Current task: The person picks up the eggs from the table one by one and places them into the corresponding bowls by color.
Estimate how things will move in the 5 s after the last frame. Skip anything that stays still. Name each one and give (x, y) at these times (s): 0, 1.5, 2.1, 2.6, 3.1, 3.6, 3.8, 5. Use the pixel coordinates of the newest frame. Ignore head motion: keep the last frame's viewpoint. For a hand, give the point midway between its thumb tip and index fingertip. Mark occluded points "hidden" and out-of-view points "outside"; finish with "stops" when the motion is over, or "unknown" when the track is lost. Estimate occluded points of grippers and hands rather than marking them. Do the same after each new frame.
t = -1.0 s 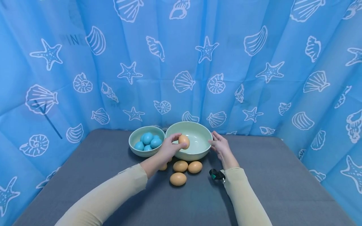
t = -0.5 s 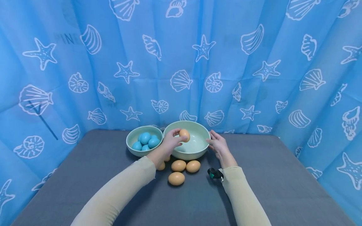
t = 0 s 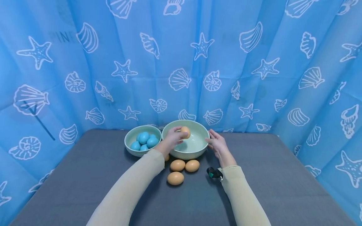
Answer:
brown egg: (185, 132) (182, 140) stops
left hand: (188, 130) (182, 130) (177, 138) (175, 153) (173, 168) (176, 176) (177, 177) (181, 175)

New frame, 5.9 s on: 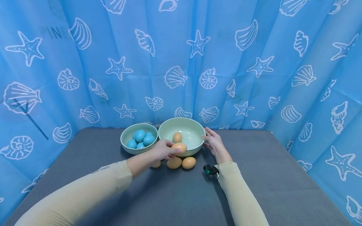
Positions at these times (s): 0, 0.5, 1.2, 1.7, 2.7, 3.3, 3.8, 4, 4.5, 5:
brown egg: (179, 149) (182, 139) (185, 139) (186, 144) stops
left hand: (184, 151) (188, 142) (190, 141) (190, 147) (188, 144) (183, 136) (167, 147) (161, 151) (157, 158) (158, 158)

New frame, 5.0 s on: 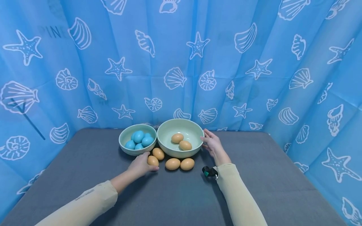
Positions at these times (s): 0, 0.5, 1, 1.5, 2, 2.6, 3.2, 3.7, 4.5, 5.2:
brown egg: (153, 162) (153, 162) (151, 162) (155, 156) (163, 145) (173, 138) (177, 145) stops
left hand: (157, 159) (157, 161) (156, 162) (161, 155) (170, 143) (179, 137) (181, 144) (180, 145) (180, 145) (175, 145)

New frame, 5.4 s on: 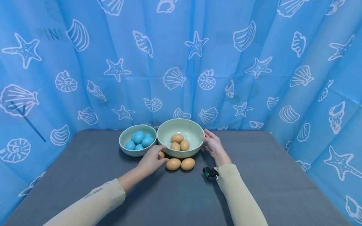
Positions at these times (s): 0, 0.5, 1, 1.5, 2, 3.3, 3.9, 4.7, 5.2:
brown egg: (173, 164) (173, 164) (173, 163) (174, 164) (171, 164) (177, 143) (181, 146) stops
left hand: (172, 153) (175, 162) (177, 163) (178, 164) (176, 163) (182, 142) (186, 147) (183, 148) (186, 144)

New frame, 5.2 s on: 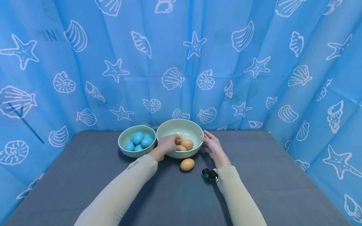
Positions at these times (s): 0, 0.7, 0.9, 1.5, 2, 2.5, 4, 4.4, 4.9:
brown egg: (187, 164) (187, 164) (187, 164) (187, 164) (187, 164) (187, 164) (183, 166) (181, 165) (182, 159)
left hand: (185, 144) (178, 148) (179, 157) (184, 164) (187, 166) (188, 165) (188, 168) (185, 167) (186, 160)

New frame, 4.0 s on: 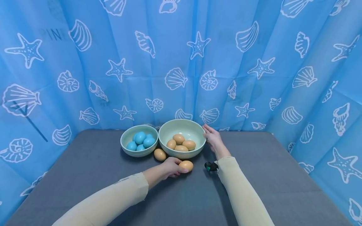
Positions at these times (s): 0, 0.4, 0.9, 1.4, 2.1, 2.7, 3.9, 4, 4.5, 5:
brown egg: (186, 166) (184, 166) (184, 160) (182, 152) (179, 139) (181, 140) (184, 143) stops
left hand: (190, 168) (188, 167) (189, 161) (186, 152) (184, 140) (185, 141) (187, 143) (187, 143) (186, 136) (175, 142)

